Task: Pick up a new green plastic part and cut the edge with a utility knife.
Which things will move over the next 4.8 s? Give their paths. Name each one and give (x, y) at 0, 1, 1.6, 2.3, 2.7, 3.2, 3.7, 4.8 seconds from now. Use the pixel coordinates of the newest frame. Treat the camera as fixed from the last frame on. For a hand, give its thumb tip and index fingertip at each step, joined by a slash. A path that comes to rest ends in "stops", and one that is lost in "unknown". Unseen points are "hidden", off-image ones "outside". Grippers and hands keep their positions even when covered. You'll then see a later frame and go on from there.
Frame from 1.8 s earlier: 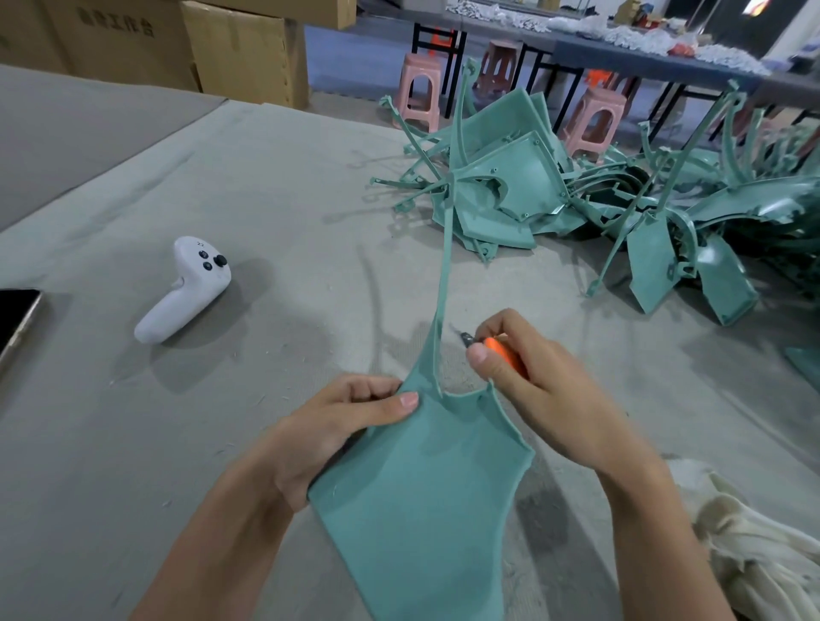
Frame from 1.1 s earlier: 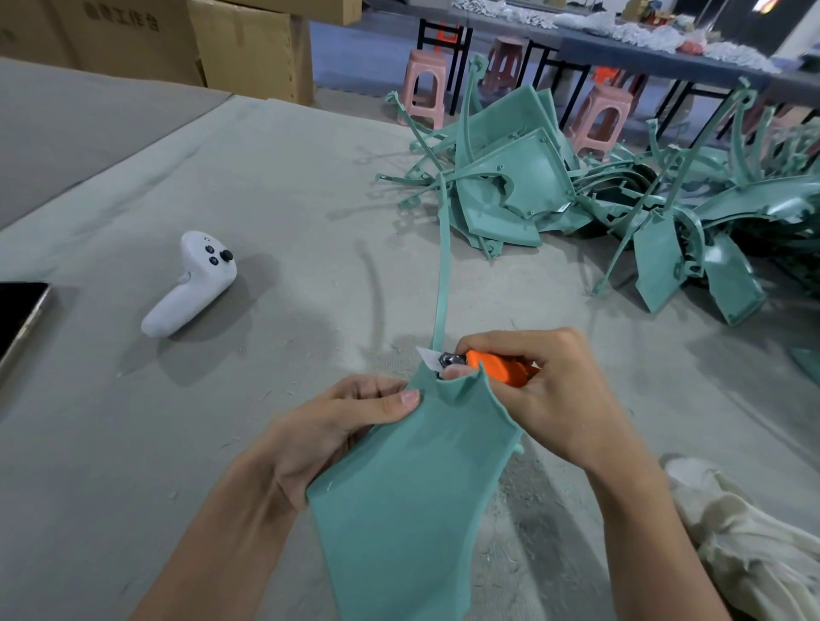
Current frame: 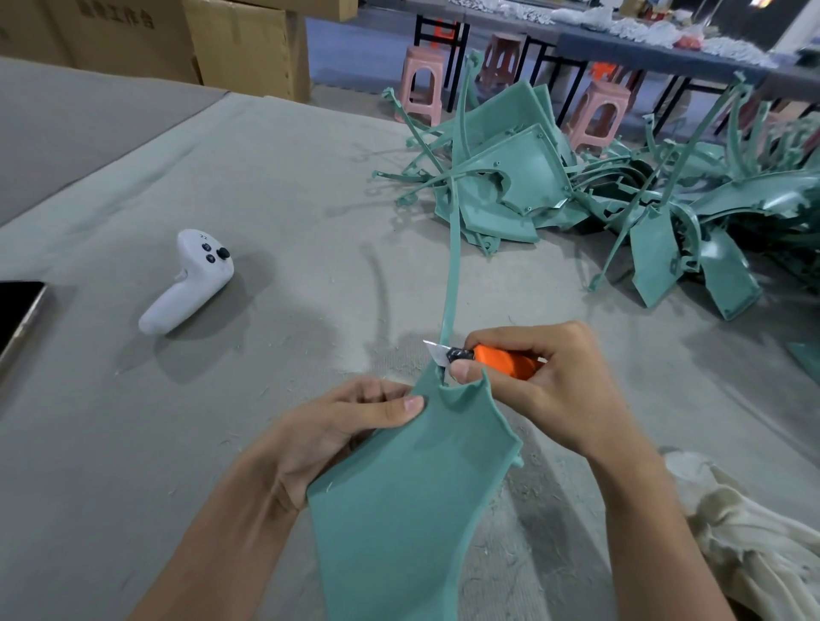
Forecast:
green plastic part: (413, 487) (421, 502) (426, 497) (438, 506) (433, 487) (426, 479) (436, 437) (371, 283)
orange utility knife: (507, 362) (523, 358) (570, 351) (555, 339) (521, 347) (529, 338) (575, 346) (547, 345)
left hand: (428, 406)/(454, 429) (439, 421)/(461, 438) (440, 420)/(457, 438) (446, 429)/(448, 437) (433, 415)/(439, 414) (428, 410)/(433, 407) (405, 375)/(418, 383) (325, 314)/(327, 294)
right hand: (453, 360)/(464, 373) (470, 354)/(476, 358) (496, 341)/(498, 338) (499, 319)/(511, 317) (453, 352)/(488, 359) (484, 332)/(503, 349) (553, 347)/(533, 356) (490, 368)/(537, 301)

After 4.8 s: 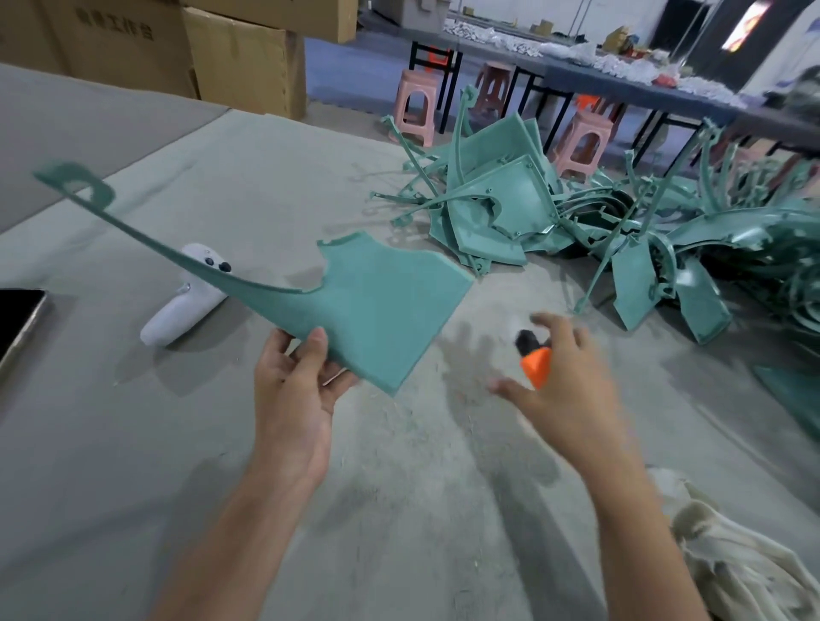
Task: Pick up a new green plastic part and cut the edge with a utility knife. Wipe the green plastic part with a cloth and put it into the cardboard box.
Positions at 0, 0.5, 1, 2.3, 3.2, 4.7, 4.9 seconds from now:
green plastic part: (372, 301) (400, 346) (436, 426) (412, 435) (414, 435) (431, 420) (428, 417)
orange utility knife: (537, 365) (586, 500) stops
white cloth: (741, 557) (741, 557) (653, 398) (427, 340) (452, 364) (425, 295) (422, 287)
left hand: (326, 330)/(329, 310) (344, 338)/(352, 326) (396, 366)/(409, 352) (408, 361)/(413, 346) (403, 375)/(401, 360) (403, 364)/(403, 361) (403, 364)/(402, 363)
right hand: (482, 384)/(525, 322) (600, 463)/(625, 425) (667, 313)/(652, 297) (451, 391)/(435, 343) (458, 360)/(468, 387) (432, 231)/(433, 238) (442, 223)/(440, 238)

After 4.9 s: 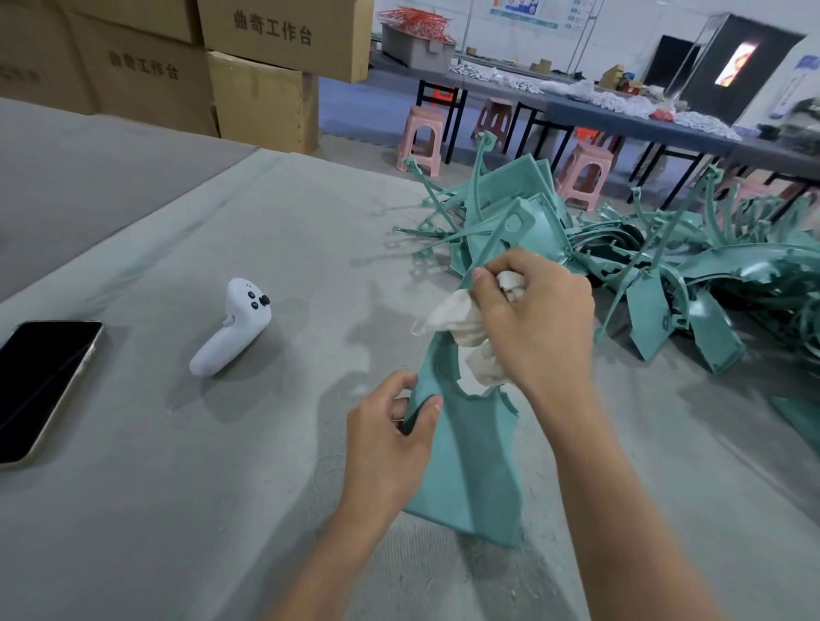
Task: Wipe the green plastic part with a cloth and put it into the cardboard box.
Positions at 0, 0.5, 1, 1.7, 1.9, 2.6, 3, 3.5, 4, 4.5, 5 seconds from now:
green plastic part: (465, 446) (464, 446) (414, 461) (441, 424) (429, 413) (417, 390) (407, 383) (492, 364) (460, 363) (481, 367) (399, 335)
white cloth: (469, 327) (515, 311) (435, 354) (477, 359) (492, 355) (512, 365) (544, 421) (574, 338) (514, 269) (504, 233) (540, 325)
left hand: (439, 394)/(440, 394) (429, 393)/(437, 390) (418, 399)/(427, 363) (405, 377)/(412, 363) (396, 375)/(403, 362) (365, 364)/(364, 358) (351, 361)/(347, 355) (456, 423)/(454, 391) (476, 426)/(489, 431) (471, 424)/(477, 454) (418, 379)/(436, 384)
right hand: (479, 266)/(476, 279) (526, 263)/(537, 276) (441, 420)/(410, 368) (513, 396)/(493, 334) (484, 387)/(479, 355) (500, 382)/(487, 379) (506, 448)/(506, 451) (530, 351)/(547, 331) (495, 292)/(502, 285) (540, 231)/(507, 288) (579, 306)/(560, 386)

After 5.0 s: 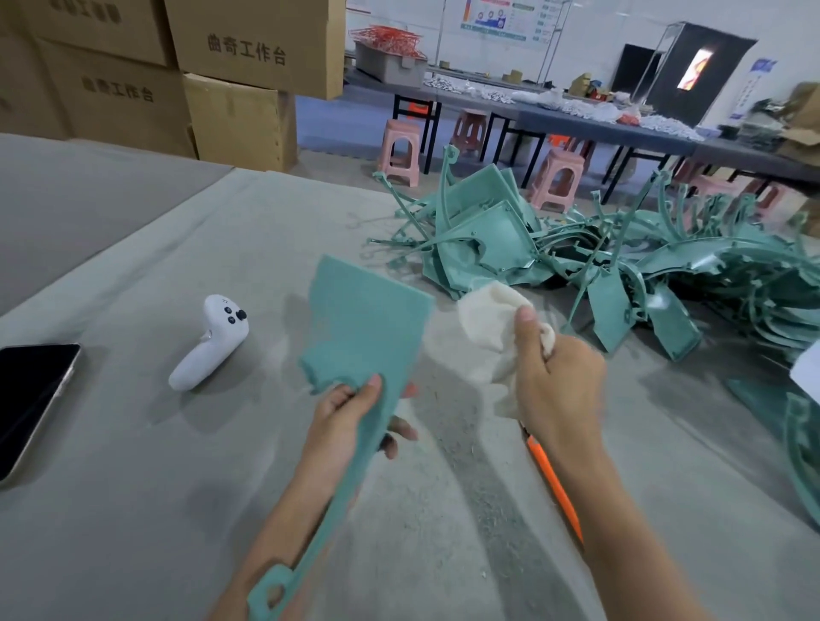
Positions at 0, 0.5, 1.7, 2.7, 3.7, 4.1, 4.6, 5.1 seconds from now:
green plastic part: (368, 339) (364, 375) (415, 391) (394, 351) (308, 321) (310, 318) (261, 326) (306, 333)
white cloth: (496, 323) (385, 342) (381, 313) (442, 303) (356, 392) (364, 454) (350, 549) (508, 500)
left hand: (387, 379)/(405, 384) (384, 379)/(410, 411) (438, 418)/(439, 437) (400, 393)/(414, 401) (339, 373)/(356, 377) (334, 360)/(356, 357) (291, 357)/(318, 363) (329, 357)/(348, 365)
right hand: (526, 303)/(519, 378) (402, 368)/(405, 326) (417, 314)/(385, 275) (448, 295)/(450, 325) (360, 406)/(370, 459) (347, 470)/(377, 515) (321, 555)/(298, 592) (504, 458)/(524, 505)

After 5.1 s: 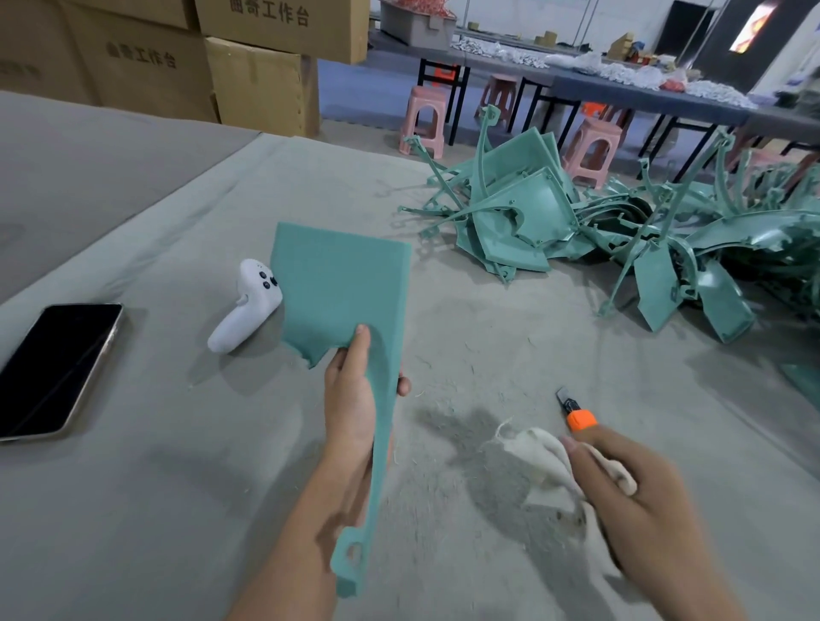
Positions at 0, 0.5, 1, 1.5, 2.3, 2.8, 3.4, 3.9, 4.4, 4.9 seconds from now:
green plastic part: (346, 297) (397, 299) (441, 311) (442, 307) (452, 314) (453, 312) (428, 307) (419, 310) (414, 319) (423, 321)
orange utility knife: (582, 423) (582, 423) (582, 423) (582, 423) (582, 423) (582, 423) (582, 423) (603, 460) (535, 399) (495, 416)
white cloth: (557, 474) (474, 420) (489, 427) (496, 425) (496, 425) (502, 427) (575, 424) (630, 470) (561, 420) (538, 446)
left hand: (368, 322)/(388, 331) (414, 324)/(430, 376) (445, 347)/(453, 387) (453, 346)/(423, 399) (461, 353)/(422, 405) (462, 357)/(431, 409) (444, 344)/(423, 399) (434, 342)/(432, 376) (433, 347)/(440, 386) (434, 345)/(441, 380)
right hand: (553, 431)/(575, 480) (452, 365)/(451, 370) (476, 372)/(462, 381) (476, 383)/(470, 388) (493, 396)/(485, 405) (495, 394)/(484, 399) (577, 352)/(569, 399) (586, 458)/(617, 467) (519, 420)/(522, 389) (486, 437)/(489, 408)

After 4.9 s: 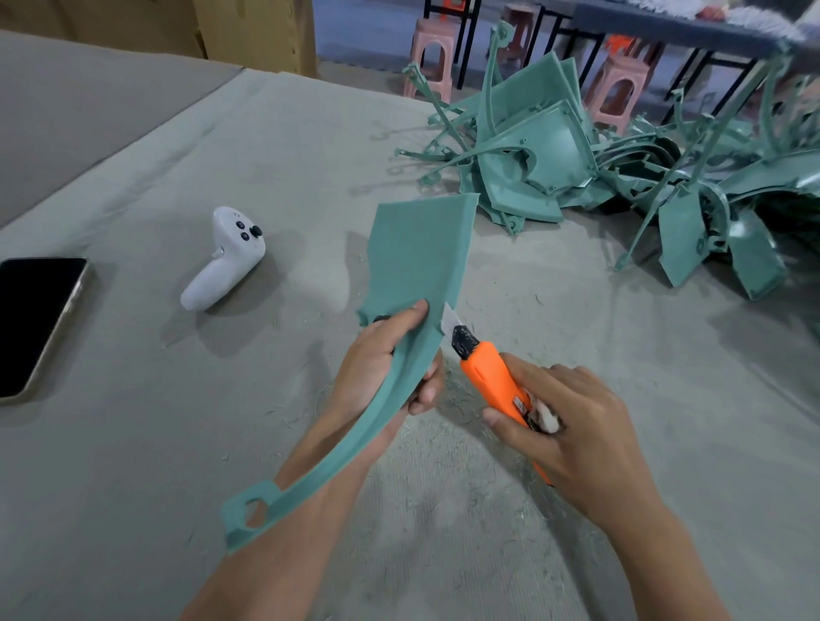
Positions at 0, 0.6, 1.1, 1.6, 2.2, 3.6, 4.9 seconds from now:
green plastic part: (416, 275) (427, 281) (407, 267) (436, 280) (418, 275) (478, 283) hidden
orange utility knife: (497, 384) (503, 376) (529, 381) (506, 383) (573, 367) (567, 491) (567, 491)
white cloth: (545, 416) (549, 407) (578, 417) (556, 416) (609, 401) (540, 421) hidden
left hand: (429, 303)/(436, 342) (430, 316)/(432, 350) (425, 301)/(428, 347) (438, 317)/(430, 354) (436, 307)/(428, 351) (474, 348)/(496, 385) unknown
right hand: (486, 405)/(491, 373) (499, 389)/(505, 359) (518, 398)/(523, 368) (496, 401)/(502, 371) (560, 378)/(564, 347) (516, 353)/(504, 381) unknown

